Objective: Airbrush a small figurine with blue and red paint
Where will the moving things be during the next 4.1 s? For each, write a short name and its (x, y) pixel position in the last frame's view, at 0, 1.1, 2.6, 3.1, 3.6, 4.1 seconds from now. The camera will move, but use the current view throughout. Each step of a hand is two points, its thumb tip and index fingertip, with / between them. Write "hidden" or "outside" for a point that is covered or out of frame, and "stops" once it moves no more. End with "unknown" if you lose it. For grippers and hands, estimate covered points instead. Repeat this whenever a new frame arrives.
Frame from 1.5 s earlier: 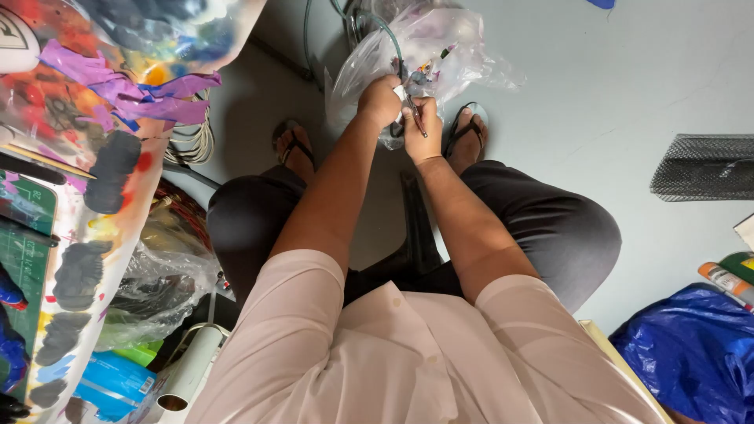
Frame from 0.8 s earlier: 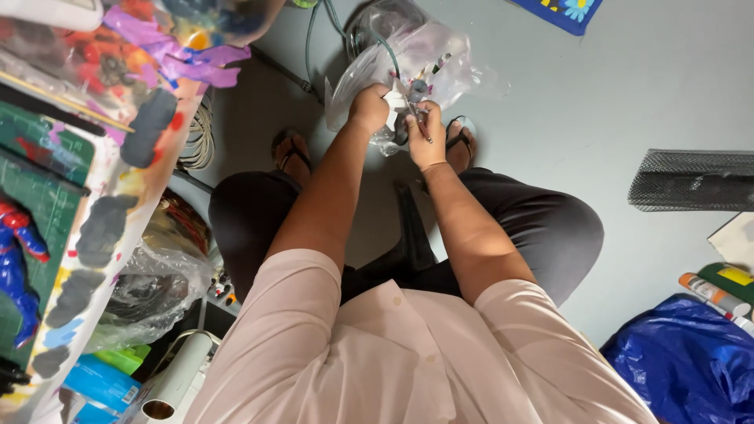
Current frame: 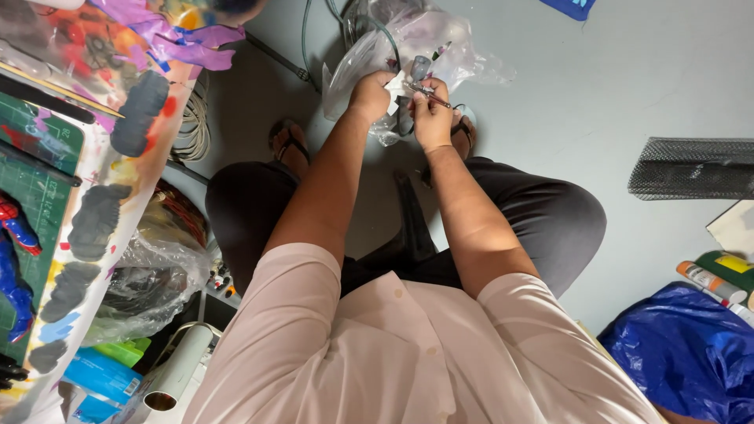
left hand: (377, 95)/(398, 75) (379, 95)/(398, 76) (386, 94)/(401, 77) (388, 96)/(403, 95) (380, 96)/(397, 89) (381, 93)/(397, 81)

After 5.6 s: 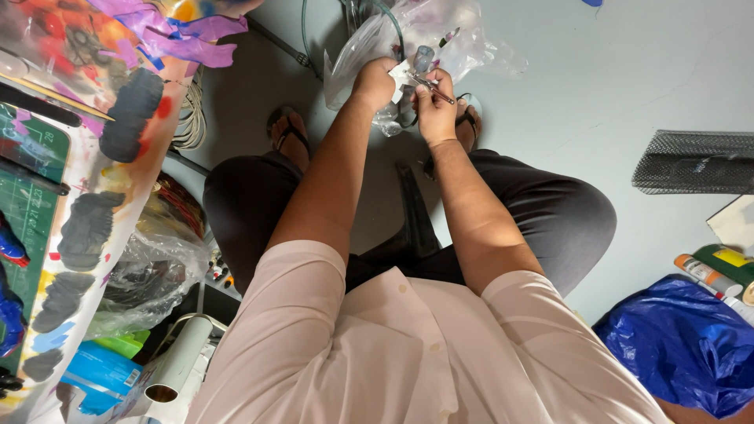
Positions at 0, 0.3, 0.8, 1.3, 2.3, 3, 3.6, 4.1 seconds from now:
metal airbrush with paint cup and hose: (431, 87) (432, 87) (434, 87) (436, 84) (434, 83) (438, 87) (439, 83) (450, 78)
white tissue: (399, 78) (400, 78) (400, 75) (401, 72) (399, 75) (402, 73) (400, 72) (395, 56)
left hand: (385, 82)/(403, 69) (384, 81)/(403, 71) (382, 79)/(400, 66) (382, 81)/(401, 71) (382, 81)/(400, 69) (382, 80)/(400, 69) (381, 78)/(398, 64) (379, 61)/(385, 46)
right hand: (420, 84)/(427, 80) (421, 84)/(428, 80) (423, 85)/(430, 79) (427, 82)/(430, 76) (425, 82)/(431, 78) (428, 86)/(437, 84) (429, 81)/(431, 81) (441, 78)/(440, 76)

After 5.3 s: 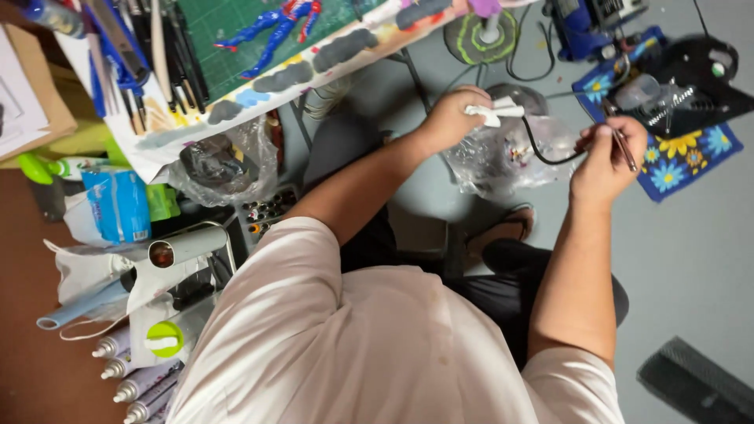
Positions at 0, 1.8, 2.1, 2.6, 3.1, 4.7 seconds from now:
metal airbrush with paint cup and hose: (617, 135) (609, 136) (610, 136) (673, 155) (753, 161) outside
white tissue: (495, 112) hidden hidden hidden hidden outside
red and blue Spider-Man figurine: (283, 20) (283, 20) (299, 7) (316, 32) (486, 149) (502, 142)
clear plastic trash bag with scraps: (509, 155) (509, 155) (509, 155) (509, 155) (509, 155) (507, 132)
left hand: (481, 118)/(492, 106) outside (294, 39)/(276, 4) (321, 75)/(308, 47) (469, 155)/(482, 142) (486, 146)/(497, 135)
right hand: (608, 127)/(612, 126) (600, 131)/(600, 126) (601, 129)/(599, 129) (669, 143)/(659, 138) outside/(752, 139) outside

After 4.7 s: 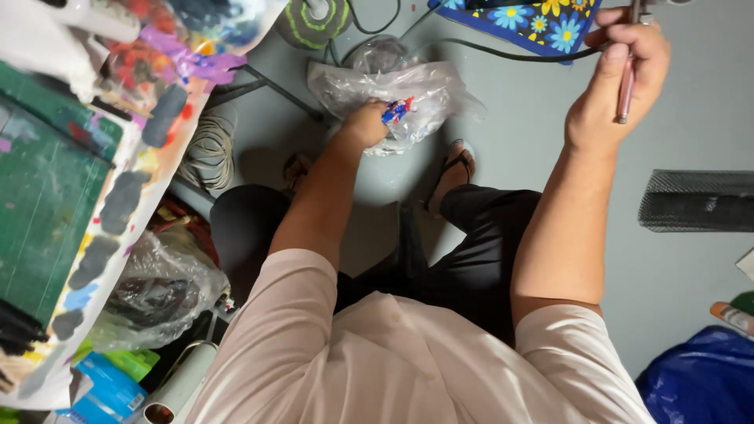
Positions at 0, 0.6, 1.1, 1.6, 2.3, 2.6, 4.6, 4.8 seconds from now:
metal airbrush with paint cup and hose: (631, 47) (721, 108) outside outside outside outside (668, 70) (674, 69)
red and blue Spider-Man figurine: (396, 111) (441, 54) hidden hidden (532, 189) (468, 174) hidden outside
left hand: (383, 124)/(388, 106) (425, 73)/(429, 68) unknown
right hand: (621, 48)/(614, 36) (747, 78)/(738, 48) outside outside outside outside (657, 80)/(661, 77) (663, 79)/(666, 76)

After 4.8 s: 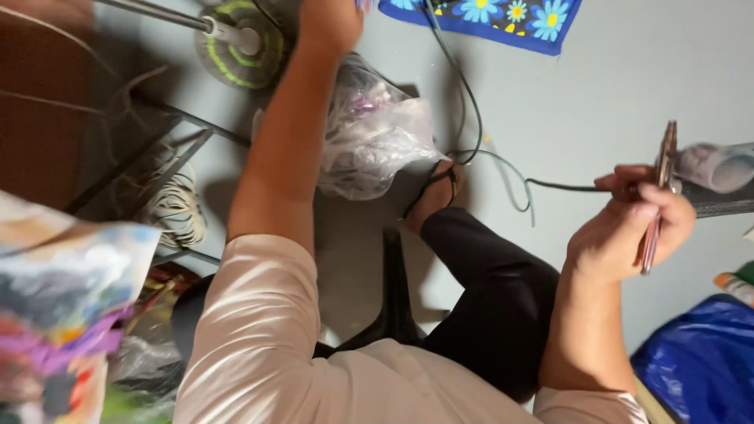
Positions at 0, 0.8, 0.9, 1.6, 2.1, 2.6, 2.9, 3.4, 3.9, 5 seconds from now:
metal airbrush with paint cup and hose: (661, 192) (584, 215) (583, 207) (584, 196) (588, 194) (558, 203) (547, 226) (538, 233) (518, 227) (472, 244)
red and blue Spider-Man figurine: (363, 5) (319, 110) (307, 82) (379, 82) (382, 142) (383, 176) (356, 198) (359, 138) (369, 121) (363, 232)
clear plastic trash bag with scraps: (371, 135) (361, 137) (358, 136) (355, 119) (349, 116) (350, 166) (340, 211) (347, 172) (348, 163) outside
left hand: (369, 22)/(364, 7) (318, 125)/(309, 113) (302, 90)/(305, 90) (363, 100)/(369, 71) (365, 152)/(368, 139) (372, 194)/(371, 182) (342, 219)/(346, 201) (353, 159)/(354, 154) (378, 141)/(379, 135) (369, 249)/(382, 235)
right hand: (647, 207)/(651, 195) (576, 223)/(567, 203) (575, 217)/(566, 197) (575, 209)/(572, 191) (578, 210)/(577, 191) (547, 206)/(540, 189) (536, 231)/(522, 210) (528, 239)/(519, 219) (505, 231)/(497, 210) (449, 239)/(448, 230)

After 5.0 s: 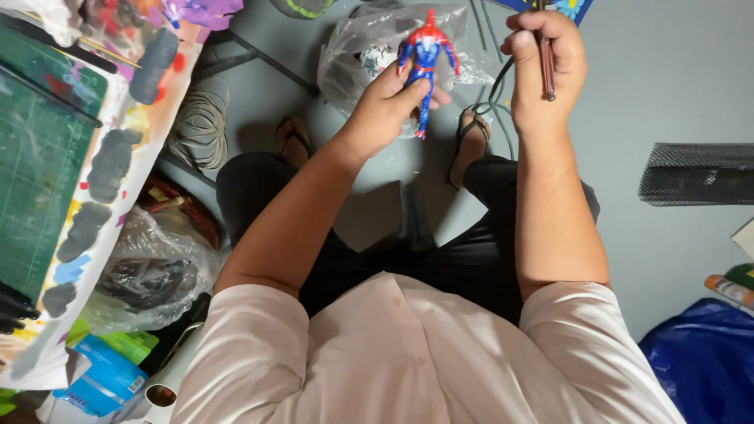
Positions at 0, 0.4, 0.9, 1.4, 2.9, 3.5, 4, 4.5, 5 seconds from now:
metal airbrush with paint cup and hose: (544, 38) (511, 44) (484, 55) (490, 46) (510, 46) (507, 47) (521, 39) (536, 32) (537, 31)
red and blue Spider-Man figurine: (424, 65) (447, 72) (432, 81) (385, 35) (392, 44) (396, 48) (400, 48) (409, 59) (410, 62)
left hand: (427, 83)/(441, 75) (449, 96)/(449, 83) (441, 81)/(446, 63) (385, 31)/(372, 17) (383, 40)/(362, 27) (385, 41)/(373, 27) (388, 43)/(380, 30) (399, 64)/(388, 41) (395, 71)/(391, 60)
right hand: (522, 34)/(522, 25) (465, 55)/(490, 42) (443, 66)/(460, 54) (451, 68)/(473, 47) (477, 60)/(500, 50) (470, 67)/(500, 50) (481, 54)/(509, 39) (492, 49)/(519, 29) (503, 35)/(516, 27)

